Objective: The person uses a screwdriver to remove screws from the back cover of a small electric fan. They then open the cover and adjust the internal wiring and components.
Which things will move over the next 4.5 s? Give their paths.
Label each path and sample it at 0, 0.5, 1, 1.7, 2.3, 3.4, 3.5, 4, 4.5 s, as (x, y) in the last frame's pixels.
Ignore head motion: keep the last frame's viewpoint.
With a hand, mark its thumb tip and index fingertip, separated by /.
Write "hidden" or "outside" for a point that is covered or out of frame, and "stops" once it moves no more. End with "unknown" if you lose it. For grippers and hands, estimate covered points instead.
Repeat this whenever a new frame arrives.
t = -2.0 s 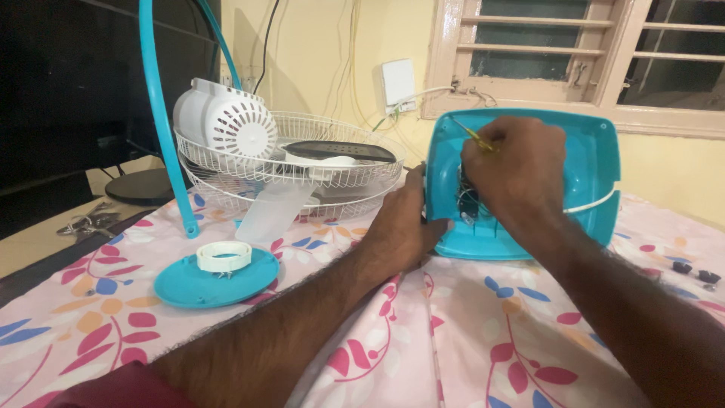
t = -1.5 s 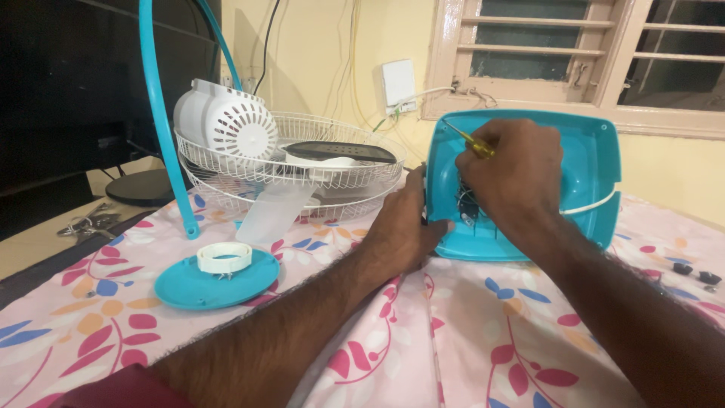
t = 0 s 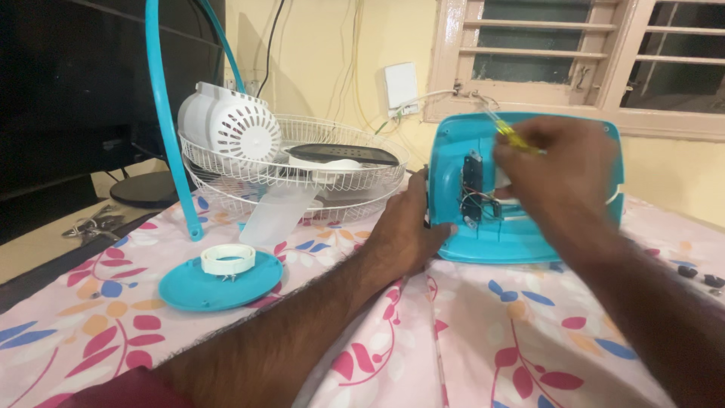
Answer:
yellow-handled screwdriver: (511, 135) (716, 205) (687, 268) (650, 153) (583, 161) (583, 157) (579, 169) (552, 188) (552, 185)
left hand: (454, 227)/(427, 164) (450, 228)/(426, 173) (451, 229)/(425, 170) (450, 231)/(426, 172) (450, 218)/(419, 146) (464, 249)/(451, 169) (463, 242)/(450, 166) (460, 232)/(442, 180) (465, 235)/(445, 192)
right hand: (496, 145)/(503, 132) (649, 243)/(654, 236) (648, 279)/(654, 272) (608, 188)/(613, 166) (552, 167)/(558, 154) (583, 167)/(587, 155) (582, 179)/(588, 169) (564, 196)/(570, 197) (558, 188)/(564, 196)

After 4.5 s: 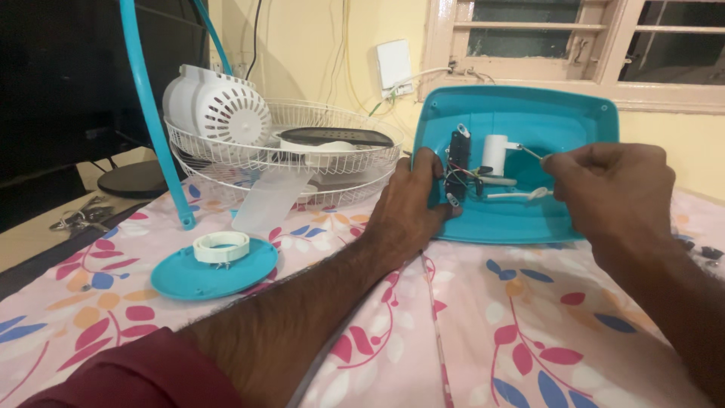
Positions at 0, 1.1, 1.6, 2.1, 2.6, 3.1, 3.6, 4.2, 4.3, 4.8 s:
yellow-handled screwdriver: (545, 160) (538, 145) (545, 148) (547, 149) (534, 148) (534, 154) (579, 145) (560, 147) (556, 150) (539, 148)
right hand: (551, 163)/(557, 171) (543, 151)/(551, 155) (547, 156)/(556, 154) (564, 143)/(572, 160) (541, 151)/(547, 155) (553, 188)/(535, 188) (554, 143)/(574, 136) (546, 152)/(564, 150) (552, 155)/(559, 144) (546, 152)/(569, 165)

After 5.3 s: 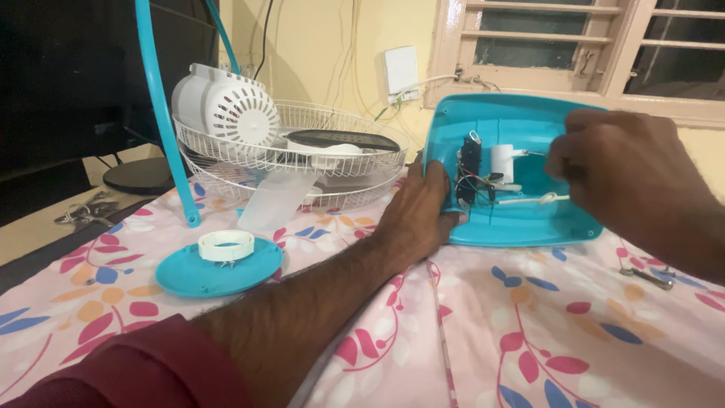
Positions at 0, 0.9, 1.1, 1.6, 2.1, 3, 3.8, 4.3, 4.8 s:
yellow-handled screwdriver: (544, 155) (562, 147) (556, 143) (560, 145) (538, 141) (547, 143) (564, 143) (543, 134) (536, 131)
left hand: (460, 221)/(442, 183) (466, 215)/(445, 180) (470, 213)/(448, 180) (464, 213)/(443, 179) (441, 206)/(435, 173) (428, 205)/(430, 171) (432, 206)/(428, 162) stops
right hand: (572, 167)/(563, 170) (569, 130)/(585, 146) (570, 138)/(576, 147) (564, 121)/(580, 122) (550, 125)/(557, 121) (548, 130)/(560, 125) (554, 151)/(561, 140) (521, 140)/(537, 155) (525, 144)/(533, 144)

